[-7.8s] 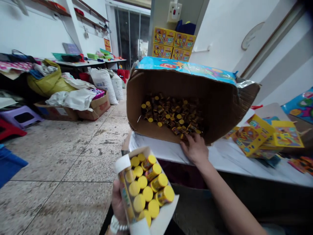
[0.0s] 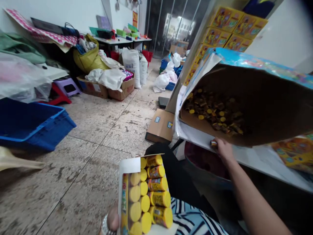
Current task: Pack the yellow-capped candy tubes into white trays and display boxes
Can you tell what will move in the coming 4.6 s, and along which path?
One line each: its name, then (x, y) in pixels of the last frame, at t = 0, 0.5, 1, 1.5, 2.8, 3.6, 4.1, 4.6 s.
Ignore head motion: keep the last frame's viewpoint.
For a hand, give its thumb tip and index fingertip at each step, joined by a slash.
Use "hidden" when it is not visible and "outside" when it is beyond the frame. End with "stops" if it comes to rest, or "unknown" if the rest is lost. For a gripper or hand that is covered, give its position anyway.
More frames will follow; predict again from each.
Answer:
yellow display box with white window lid: hidden (156, 150) (188, 154) (187, 146) (194, 153) (196, 154) (191, 151) (187, 156)
yellow-capped candy tube: (214, 144) (202, 144) hidden hidden hidden hidden hidden hidden
right hand: (216, 138)/(213, 142) (203, 147)/(201, 138) (223, 147)/(218, 141) (219, 126)/(222, 123) (220, 134)/(219, 129) (204, 147)/(200, 145) (237, 135)/(237, 132) (229, 131)/(232, 129)

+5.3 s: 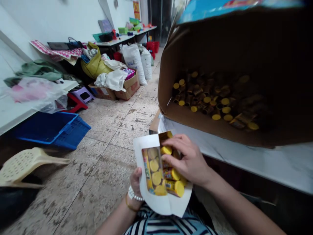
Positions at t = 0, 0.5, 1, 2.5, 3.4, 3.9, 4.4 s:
yellow display box with white window lid: (163, 172) (163, 167) (163, 161) (154, 165) (154, 164) (142, 166) (129, 169)
yellow-capped candy tube: hidden hidden hidden hidden (234, 124) (223, 138) (209, 155)

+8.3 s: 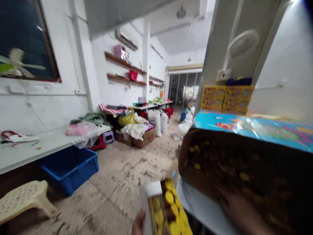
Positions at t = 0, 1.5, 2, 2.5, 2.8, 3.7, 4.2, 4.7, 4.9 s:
yellow display box with white window lid: (166, 210) (183, 216) (177, 218) (172, 221) (180, 233) outside outside outside outside
left hand: (147, 207)/(161, 195) (161, 208)/(178, 199) unknown

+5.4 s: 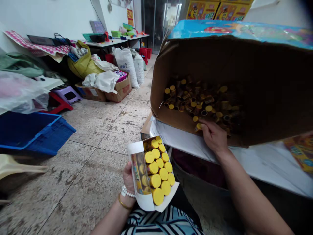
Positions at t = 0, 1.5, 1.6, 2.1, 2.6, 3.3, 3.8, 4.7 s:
yellow display box with white window lid: (154, 172) (173, 167) (180, 163) (203, 142) (200, 126) (196, 129) (191, 126) (191, 129)
right hand: (201, 126)/(197, 121) (198, 188)/(187, 154) (204, 182)/(193, 153) unknown

